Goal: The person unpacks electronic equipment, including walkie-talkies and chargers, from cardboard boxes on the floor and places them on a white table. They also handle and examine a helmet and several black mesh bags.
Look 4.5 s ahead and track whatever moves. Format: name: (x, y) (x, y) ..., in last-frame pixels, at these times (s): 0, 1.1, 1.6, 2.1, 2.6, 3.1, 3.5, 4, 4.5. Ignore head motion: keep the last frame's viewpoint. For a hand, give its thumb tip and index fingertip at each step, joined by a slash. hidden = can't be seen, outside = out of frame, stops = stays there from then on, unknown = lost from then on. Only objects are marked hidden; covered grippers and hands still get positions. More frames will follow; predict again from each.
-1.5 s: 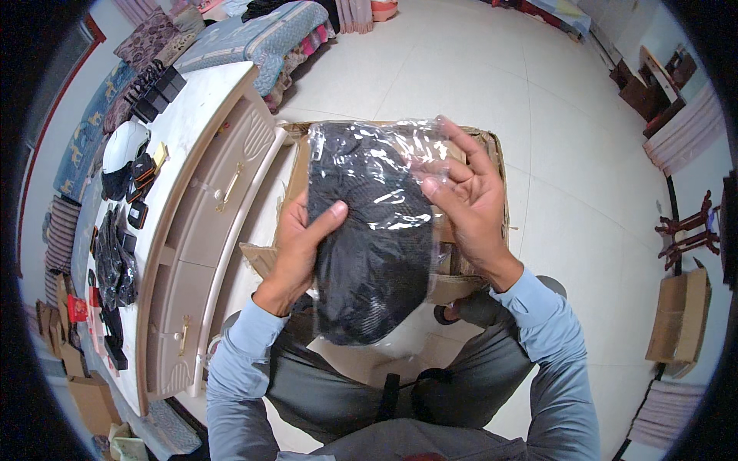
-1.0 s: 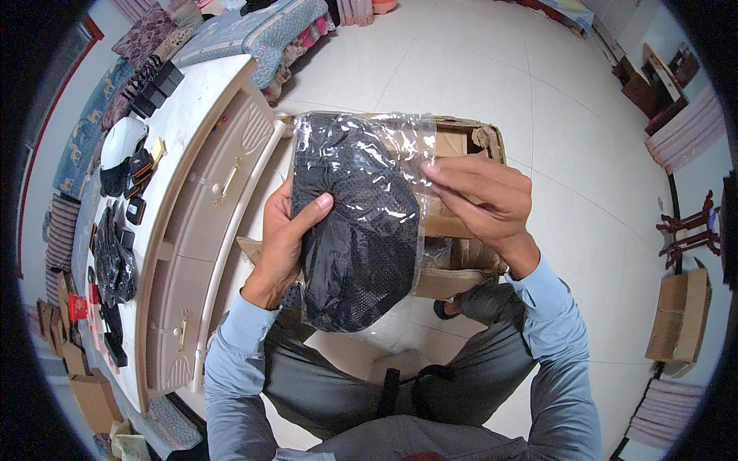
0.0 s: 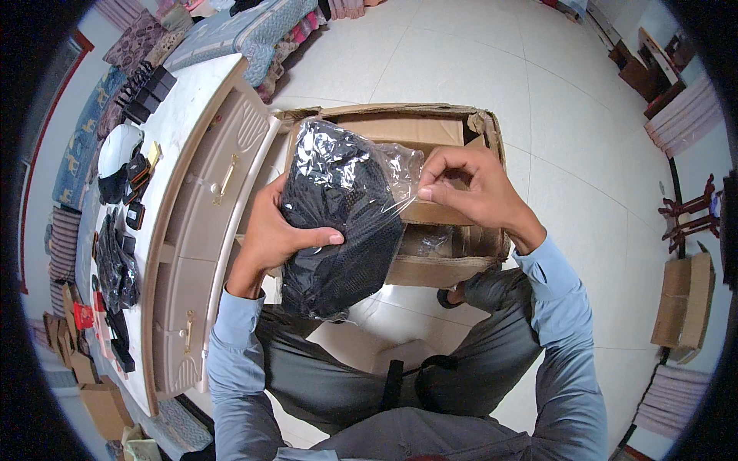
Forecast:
black mesh cap with strap: (341, 221) (354, 254) (361, 250) (360, 267) (414, 175) (563, 74) (511, 92) (409, 175) (113, 379)
clear plastic wrapper: (348, 216) (364, 244) (371, 242) (365, 264) (363, 214) (376, 103) (415, 190) (400, 207) (386, 224)
left hand: (340, 238)/(324, 179) (364, 272)/(362, 214) (361, 273)/(363, 211) (355, 292)/(366, 246) (311, 258)/(311, 235) (314, 136)/(315, 128) (377, 193)/(377, 192) (263, 134)/(370, 127) (132, 351)/(123, 331)
right hand: (423, 194)/(427, 190) (426, 158)/(432, 159) (423, 189)/(411, 177) (401, 233)/(388, 217) (501, 111)/(491, 104) (633, 122)/(625, 106) (619, 113)/(607, 95) (528, 111)/(510, 100) (299, 265)/(289, 211)

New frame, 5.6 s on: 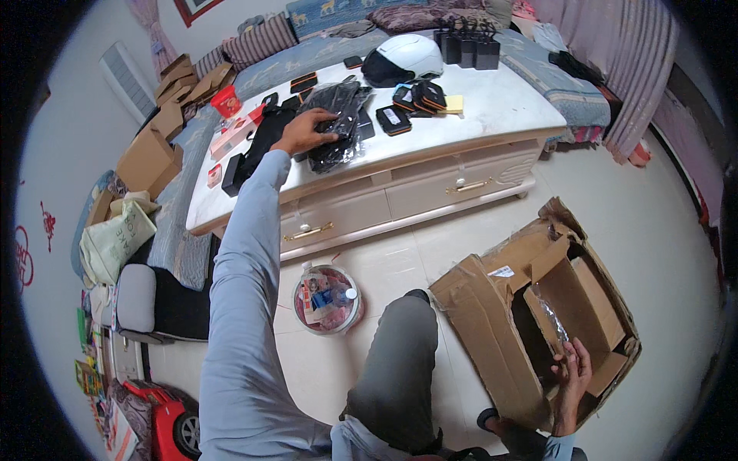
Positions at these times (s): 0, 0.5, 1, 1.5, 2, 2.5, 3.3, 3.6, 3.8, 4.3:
black mesh cap in clear plastic bag: (334, 112) (330, 104) (318, 83) (523, 100) (629, 288) (622, 290) (612, 290) (629, 313) (602, 331) (613, 296)
left hand: (335, 139)/(335, 117) (319, 127)/(320, 110) (292, 95)/(291, 85) (490, 115)/(490, 106) (598, 279)/(602, 245) (595, 264)/(599, 231) (596, 251)/(598, 220) (606, 278)/(595, 243) (614, 345)/(623, 310) (586, 334)/(617, 286)
right hand: (576, 352)/(578, 339) (578, 361)/(580, 344) (576, 365)/(579, 349) (594, 342)/(602, 306) (665, 334)/(672, 324) (658, 343)/(670, 329) (659, 340)/(667, 330) (642, 355)/(656, 355) (589, 373)/(599, 365) (583, 362)/(596, 357)

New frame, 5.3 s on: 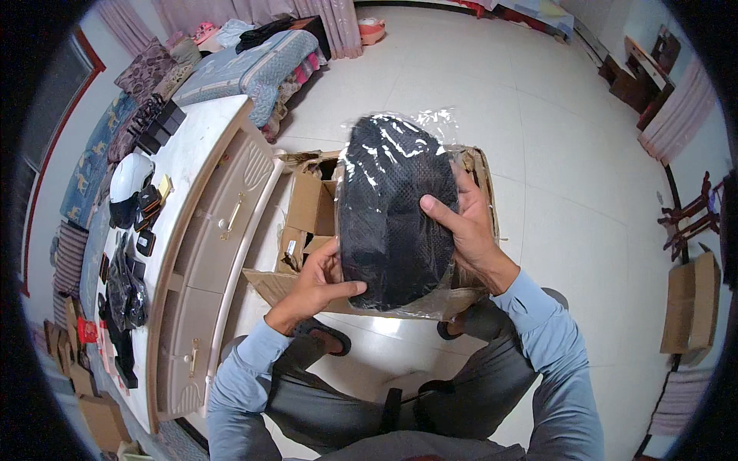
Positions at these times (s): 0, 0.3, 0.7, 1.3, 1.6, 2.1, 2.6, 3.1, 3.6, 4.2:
black mesh cap in clear plastic bag: (395, 211) (379, 230) (368, 246) (367, 260) (382, 239) (376, 242) (364, 252) (357, 260) (371, 249) (372, 265)
left hand: (358, 285)/(364, 239) (358, 268)/(356, 235) (346, 267)/(344, 235) (335, 264)/(316, 219) (337, 275)/(340, 231) (314, 251)/(334, 222) (296, 239)/(320, 238) (318, 256)/(327, 256) (309, 245)/(304, 229) (287, 240)/(295, 234)
right hand: (422, 202)/(422, 166) (408, 240)/(406, 205) (399, 259)/(398, 232) (412, 269)/(398, 267) (407, 272)/(391, 267) (399, 275)/(383, 270) (398, 281)/(380, 276) (396, 273)/(399, 266) (415, 232)/(416, 225) (415, 219)/(409, 223)

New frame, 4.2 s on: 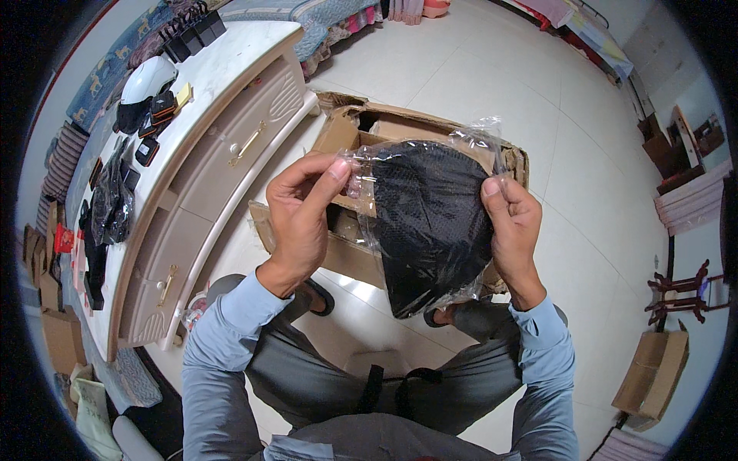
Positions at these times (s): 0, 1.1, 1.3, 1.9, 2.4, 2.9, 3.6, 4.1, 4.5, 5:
black mesh cap in clear plastic bag: (430, 221) (434, 218) (453, 214) (401, 145) (381, 131) (377, 122) (386, 217) (418, 227) (391, 222) (395, 214)
left hand: (338, 167)/(349, 162) (347, 163)/(351, 147) (411, 237)/(418, 208) (363, 166)/(354, 140) (343, 148)/(329, 125) (338, 148)/(323, 123) (371, 175)/(350, 179) (393, 194)/(384, 149) (368, 180)/(371, 167) (384, 193)/(379, 181)
right hand: (484, 184)/(471, 186) (490, 175)/(476, 168) (510, 162)/(492, 157) (456, 205)/(449, 167) (453, 205)/(445, 170) (456, 200)/(450, 170) (494, 192)/(493, 185) (501, 191)/(502, 184) (483, 192)/(482, 181) (468, 207)/(469, 191)

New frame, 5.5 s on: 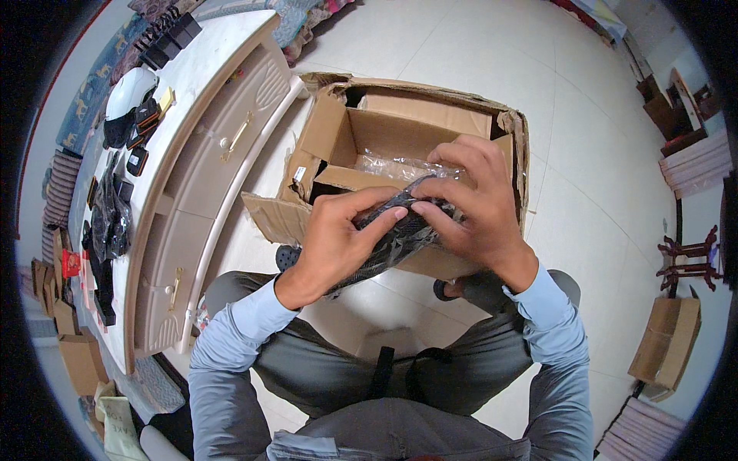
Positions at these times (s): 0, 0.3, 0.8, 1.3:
black mesh cap in clear plastic bag: (386, 236) (384, 248) (366, 244) (352, 238)
left hand: (399, 214)/(397, 196) (399, 212)/(404, 201) (370, 180)/(370, 180) (353, 172)/(353, 173)
right hand: (428, 207)/(429, 190) (429, 214)/(433, 204) (447, 199)/(445, 181) (452, 196)/(444, 191)

